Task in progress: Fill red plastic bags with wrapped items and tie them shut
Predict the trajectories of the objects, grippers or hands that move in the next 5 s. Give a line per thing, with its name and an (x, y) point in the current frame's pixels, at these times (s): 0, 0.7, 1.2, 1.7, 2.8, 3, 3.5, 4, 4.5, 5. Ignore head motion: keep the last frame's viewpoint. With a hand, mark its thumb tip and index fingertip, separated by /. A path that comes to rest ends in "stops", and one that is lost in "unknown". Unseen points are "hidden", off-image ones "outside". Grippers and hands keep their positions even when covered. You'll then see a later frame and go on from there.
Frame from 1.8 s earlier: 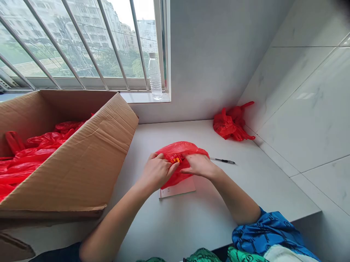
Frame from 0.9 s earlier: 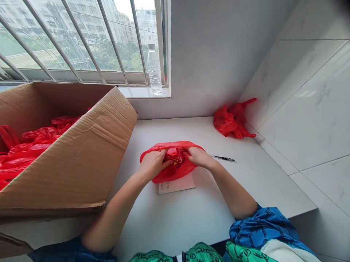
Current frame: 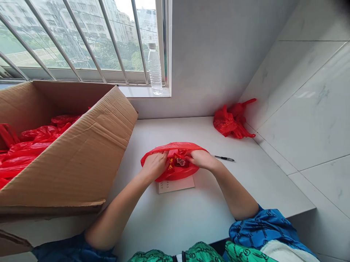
red plastic bag: (174, 162) (173, 161) (175, 165) (175, 165) (175, 165) (175, 165) (175, 165) (176, 161) (177, 155) (172, 142)
left hand: (167, 160)/(167, 155) (172, 157)/(171, 151) (175, 151)/(177, 148) (178, 152)/(178, 142) (183, 158)/(179, 141) (186, 162)/(180, 142) (182, 157)/(180, 142) (171, 166)/(164, 166) (156, 142)/(160, 139) (130, 114)/(121, 103)
right hand: (187, 157)/(187, 161) (179, 153)/(176, 149) (180, 152)/(173, 142) (183, 147)/(179, 143) (182, 148)/(183, 153) (183, 146)/(184, 151) (181, 147)/(184, 154) (192, 149)/(190, 151) (196, 145)/(200, 145) (220, 114)/(214, 119)

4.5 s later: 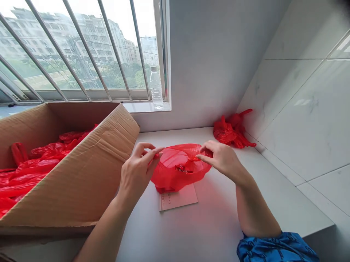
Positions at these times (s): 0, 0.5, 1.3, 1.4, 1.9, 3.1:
red plastic bag: (179, 168) (174, 156) (176, 172) (177, 172) (178, 169) (173, 171)
left hand: (159, 156)/(162, 152) (136, 131)/(128, 121) (174, 149)/(177, 143) (174, 149)/(176, 139) (173, 147)/(175, 139) (153, 158)/(149, 152)
right hand: (198, 157)/(202, 157) (218, 127)/(212, 132) (172, 159)/(169, 142) (176, 151)/(170, 143) (181, 150)/(174, 156) (202, 169)/(199, 161)

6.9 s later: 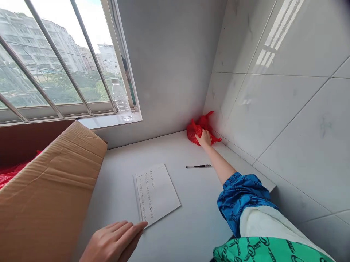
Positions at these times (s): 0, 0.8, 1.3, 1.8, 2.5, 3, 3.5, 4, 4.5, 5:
red plastic bag: (197, 134) (156, 172) (158, 177) (160, 175) (159, 175) (158, 177) (153, 179) (162, 181) stops
right hand: (197, 135)/(200, 131) (171, 159)/(167, 158) (167, 178)/(166, 173) (162, 175)/(161, 162) (160, 179)/(163, 165) (170, 172)/(169, 168) (176, 166)/(173, 168) (166, 181)/(167, 174) (166, 182)/(167, 174) (174, 166)/(173, 169)

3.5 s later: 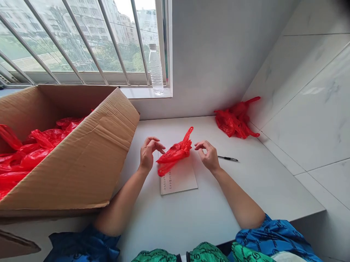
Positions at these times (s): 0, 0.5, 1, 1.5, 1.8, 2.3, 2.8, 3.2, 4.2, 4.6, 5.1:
red plastic bag: (175, 154) (182, 157) (181, 158) (182, 157) (181, 154) (153, 137) (155, 137) (162, 141) (211, 166) stops
white notebook with handwriting: (178, 175) (178, 175) (178, 175) (178, 175) (178, 175) (178, 175) (176, 167) (179, 164) (181, 164) (182, 162) (181, 161)
left hand: (157, 142)/(161, 143) (182, 165)/(176, 146) (182, 165)/(174, 146) (187, 164)/(186, 157) (178, 155)/(179, 155) (149, 138)/(149, 136) (151, 138)/(150, 137) (156, 140)/(156, 139) (171, 159)/(162, 146) (172, 158)/(162, 143) (170, 154)/(163, 145)
right hand: (199, 149)/(195, 149) (185, 159)/(187, 153) (185, 160)/(187, 153) (196, 148)/(194, 150) (194, 148)/(193, 150) (191, 151)/(190, 151) (174, 186)/(174, 158) (178, 177)/(178, 152) (209, 151)/(203, 153) stops

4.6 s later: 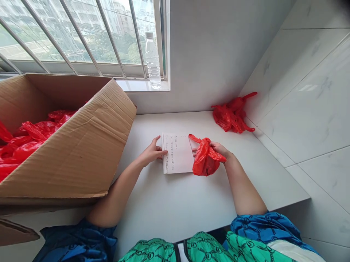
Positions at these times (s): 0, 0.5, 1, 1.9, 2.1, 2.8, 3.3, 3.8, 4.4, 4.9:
red plastic bag: (206, 158) (205, 158) (205, 158) (183, 149) (184, 148) (181, 150) (178, 151) (181, 155) (177, 158) (180, 160)
white notebook with handwriting: (178, 154) (178, 153) (178, 153) (182, 160) stops
left hand: (169, 151)/(159, 137) (167, 148)/(160, 139) (165, 149)/(161, 138) (170, 141)/(175, 138) (171, 143)/(176, 140) (177, 150)/(180, 148) (165, 146)/(170, 141) (179, 152)/(181, 152) (171, 144)/(172, 149) (180, 163)/(179, 148)
right hand: (204, 142)/(196, 149) (204, 142)/(197, 147) (203, 143)/(198, 148) (192, 144)/(191, 137) (191, 146)/(193, 143) (184, 152)/(185, 146) (193, 151)/(193, 151) (185, 152)/(188, 140) (191, 150)/(189, 145) (181, 159)/(178, 146)

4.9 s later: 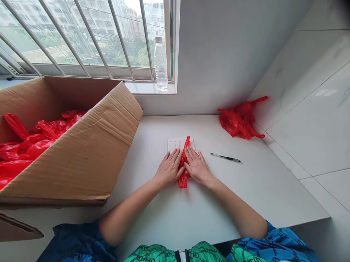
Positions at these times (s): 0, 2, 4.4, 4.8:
red plastic bag: (184, 164) outside hidden hidden
left hand: (184, 167)/(184, 152) outside unknown
right hand: (186, 163)/(183, 149) (185, 168)/(186, 169) (195, 157)/(191, 154) (233, 119)/(235, 114)

